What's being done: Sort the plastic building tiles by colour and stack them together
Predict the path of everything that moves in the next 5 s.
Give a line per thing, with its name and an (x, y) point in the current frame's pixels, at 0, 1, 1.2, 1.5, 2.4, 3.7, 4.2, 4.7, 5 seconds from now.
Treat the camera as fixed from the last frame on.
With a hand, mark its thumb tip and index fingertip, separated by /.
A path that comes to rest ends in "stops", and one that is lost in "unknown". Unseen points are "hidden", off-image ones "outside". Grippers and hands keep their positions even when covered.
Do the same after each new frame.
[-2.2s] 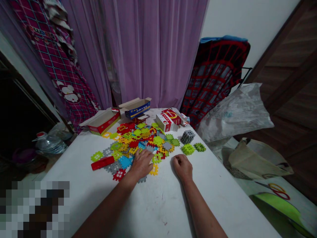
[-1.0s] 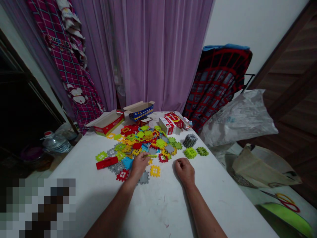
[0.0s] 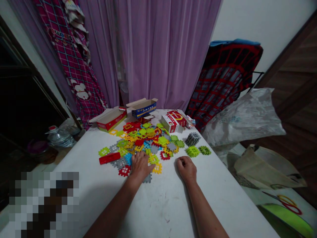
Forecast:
lime green window tile: (153, 159) (156, 159) (157, 158) (164, 157) (169, 158) (193, 150) stops
left hand: (154, 163)/(149, 159) (151, 165)/(153, 156) (153, 164)/(153, 156) (162, 164)/(159, 155) (166, 158)/(163, 159) (145, 157)/(145, 154) (145, 157)/(145, 154) (138, 154)/(140, 153) (140, 153)/(141, 154)
right hand: (179, 160)/(178, 161) (179, 160)/(178, 161) (179, 159)/(178, 160) (174, 162)/(173, 161) (176, 161)/(175, 161) (195, 152)/(198, 153) (199, 152)/(200, 153) (190, 158)/(188, 159) (176, 160)/(175, 162)

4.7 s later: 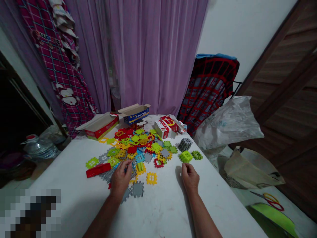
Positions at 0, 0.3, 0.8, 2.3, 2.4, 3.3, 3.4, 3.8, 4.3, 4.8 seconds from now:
left hand: (131, 164)/(132, 162) (132, 162)/(134, 164) (130, 156)/(132, 154) (155, 139)/(153, 142) (154, 141)/(152, 144) (157, 163)/(159, 163) (158, 163)/(160, 161) (162, 162)/(161, 164) (161, 159)/(159, 162) (164, 157)/(160, 162)
right hand: (183, 164)/(182, 166) (170, 168)/(169, 169) (170, 165)/(169, 167) (172, 162)/(169, 165) (172, 162)/(169, 165) (171, 162)/(168, 164) (171, 162)/(169, 164) (171, 162)/(171, 163) (170, 164)/(168, 160) (170, 169)/(168, 159)

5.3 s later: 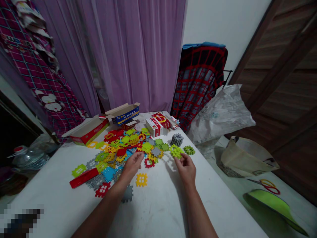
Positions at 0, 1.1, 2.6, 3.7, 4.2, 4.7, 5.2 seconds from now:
lime green window tile: hidden hidden hidden (125, 160) (123, 162) (146, 159) (154, 166)
left hand: (145, 154)/(144, 155) (130, 163)/(129, 160) (111, 147)/(110, 145) (115, 168)/(121, 162) (122, 162)/(122, 161) (144, 164)/(141, 166) (150, 163)/(149, 163)
right hand: (174, 158)/(178, 155) (179, 155)/(183, 154) (186, 157)/(186, 157) (186, 157)/(185, 157) (185, 157)/(185, 157) (158, 164)/(158, 163) (158, 164)/(159, 169)

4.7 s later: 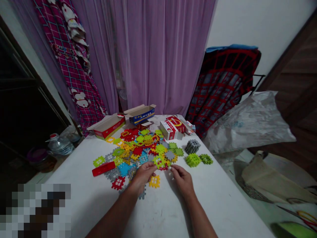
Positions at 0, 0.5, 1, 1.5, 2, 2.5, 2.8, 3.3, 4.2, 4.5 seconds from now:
lime green window tile: (159, 161) (168, 168) (170, 172) (166, 162) (183, 157) (194, 157) stops
left hand: (158, 165)/(155, 167) (164, 165)/(162, 165) (168, 172)/(166, 172) (166, 163)/(162, 167) (165, 164)/(163, 165) (152, 170)/(153, 167) (150, 169)/(151, 167) (143, 166)/(143, 164) (125, 167)/(125, 164) (123, 165)/(124, 162)
right hand: (173, 168)/(171, 166) (173, 167)/(173, 172) (174, 166)/(173, 166) (168, 170)/(171, 166) (185, 164)/(188, 162) (197, 162)/(200, 161) (196, 162)/(200, 161) (201, 162)/(202, 163) (186, 164)/(186, 160) (186, 165)/(185, 162)

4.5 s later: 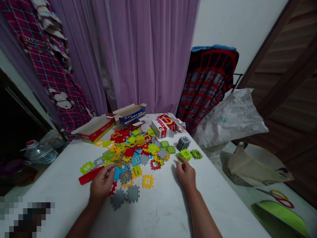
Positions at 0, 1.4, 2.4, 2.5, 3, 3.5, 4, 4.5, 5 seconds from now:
lime green frame tile: (106, 143) (106, 145) (106, 155) (105, 157) (112, 156) (127, 157) (140, 169) stops
left hand: (114, 169)/(114, 166) (103, 149)/(103, 146) (93, 159)/(95, 158) (100, 162)/(101, 157) (108, 161)/(110, 157) (123, 156)/(121, 160) (138, 160)/(136, 164) (130, 160)/(128, 169) (129, 168)/(131, 165)
right hand: (178, 162)/(177, 159) (172, 165)/(171, 166) stops

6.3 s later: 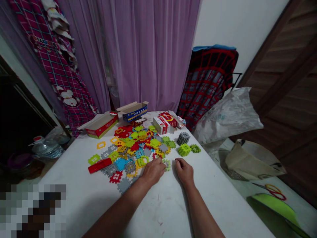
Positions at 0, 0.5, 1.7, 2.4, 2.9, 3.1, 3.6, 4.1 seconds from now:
lime green frame tile: (166, 165) (169, 166) (172, 163) (188, 147) (197, 147) stops
left hand: (163, 170)/(164, 171) (165, 174)/(165, 171) (155, 171)/(159, 170) stops
right hand: (177, 160)/(174, 160) (178, 166)/(173, 164) (176, 168)/(177, 166) (188, 151)/(192, 151) (199, 150)/(202, 151) stops

